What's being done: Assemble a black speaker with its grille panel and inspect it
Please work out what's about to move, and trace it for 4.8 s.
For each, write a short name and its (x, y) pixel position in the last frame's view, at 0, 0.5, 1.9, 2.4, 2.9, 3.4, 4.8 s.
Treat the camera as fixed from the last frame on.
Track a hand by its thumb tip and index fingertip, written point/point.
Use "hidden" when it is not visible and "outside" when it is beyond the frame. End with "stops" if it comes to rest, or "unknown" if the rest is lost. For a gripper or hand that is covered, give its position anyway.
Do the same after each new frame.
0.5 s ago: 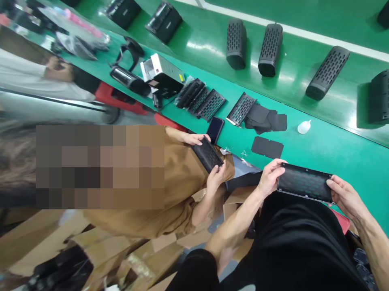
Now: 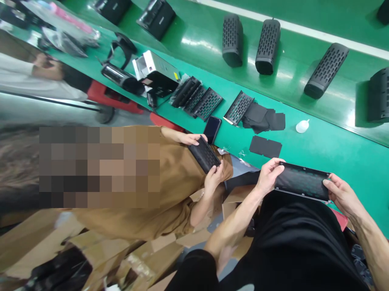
curved black grille panel: (302, 182) (301, 180) (298, 177) (298, 177) (298, 177) (299, 177) (286, 190)
left hand: (286, 167)/(284, 164) (284, 164)/(284, 162) (281, 165)/(283, 158) (281, 164)/(283, 158) (280, 168)/(284, 158) (280, 166)/(284, 157) (266, 185)/(269, 178)
right hand: (322, 180)/(325, 181) (320, 180)/(322, 180) (318, 179)/(318, 175) (318, 179)/(319, 176) (318, 179)/(317, 176) (318, 179)/(317, 175) (301, 179)/(304, 180)

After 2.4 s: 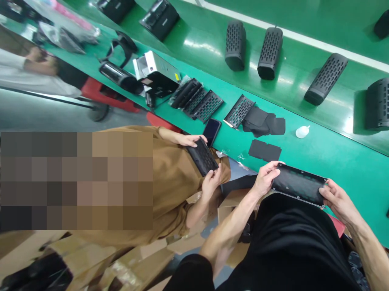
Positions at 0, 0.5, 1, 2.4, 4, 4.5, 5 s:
curved black grille panel: (299, 185) (299, 186) (300, 185) (287, 196) hidden hidden (275, 280)
black speaker body: hidden hidden hidden hidden (241, 207) (245, 198) (251, 218)
left hand: (282, 172)/(284, 165) (280, 175)/(285, 165) (280, 173)/(285, 164) (265, 192)/(268, 185) unknown
right hand: (319, 188)/(319, 184) (319, 188)/(318, 184) (319, 188)/(318, 184) (301, 187)/(304, 187) (247, 211)/(241, 209) (251, 202)/(244, 203) (253, 221)/(248, 205)

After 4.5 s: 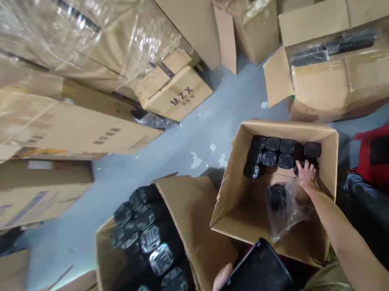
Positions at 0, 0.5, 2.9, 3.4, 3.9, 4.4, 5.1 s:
black speaker body: (305, 167) (336, 226) hidden hidden hidden hidden hidden
right hand: (297, 176)/(296, 161) (362, 262)/(378, 233) unknown

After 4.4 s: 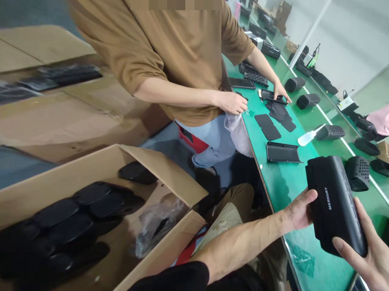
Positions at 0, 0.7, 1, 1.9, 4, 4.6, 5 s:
black speaker body: (336, 205) (341, 190) (360, 209) (371, 219) (348, 215) (334, 213) (339, 213)
left hand: (315, 193)/(329, 187) (330, 182)/(328, 174) (334, 177)/(334, 151) (323, 179)/(338, 178) (327, 209)/(324, 169) (325, 212)/(318, 174) (323, 213)/(319, 175)

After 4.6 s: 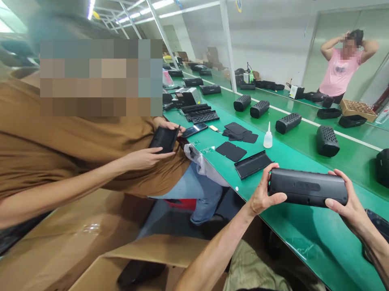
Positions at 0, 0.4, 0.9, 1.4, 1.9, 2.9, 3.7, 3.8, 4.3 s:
black speaker body: (308, 188) (309, 185) (308, 189) (307, 193) (307, 198) (303, 187) (305, 187) (305, 186) (296, 185)
left hand: (288, 195)/(278, 164) (289, 196)/(279, 165) (292, 199)/(281, 166) (290, 204)/(279, 172) (293, 210)/(289, 181) (291, 193)/(287, 165) (290, 193)/(283, 169) (291, 195)/(283, 168) (291, 193)/(285, 170)
right hand: (324, 196)/(333, 170) (322, 197)/(335, 173) (321, 201)/(333, 174) (319, 206)/(331, 180) (317, 210)/(328, 184) (316, 196)/(322, 180) (319, 193)/(325, 179) (318, 193)/(323, 177) (301, 198)/(301, 177)

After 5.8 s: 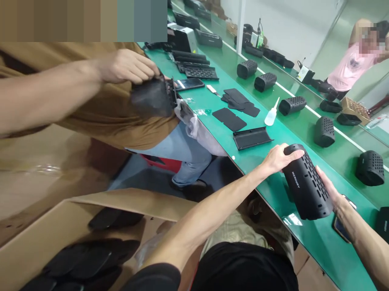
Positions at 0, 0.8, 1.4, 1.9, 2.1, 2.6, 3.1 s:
curved black grille panel: (315, 179) hidden hidden hidden hidden hidden (303, 188)
black speaker body: (306, 183) (300, 179) (298, 176) (300, 178) (300, 180) (296, 174) (297, 190)
left hand: (305, 153)/(293, 153) (284, 183)/(281, 155) (283, 174)/(278, 156) (287, 178)/(280, 157) (286, 183)/(281, 159) (286, 165)/(281, 153) (296, 179)/(288, 158)
right hand: (311, 167)/(300, 178) (317, 192)/(323, 174) (317, 187)/(320, 173) (316, 188)/(320, 174) (311, 190)/(318, 174) (303, 198)/(309, 166) (304, 207)/(306, 191)

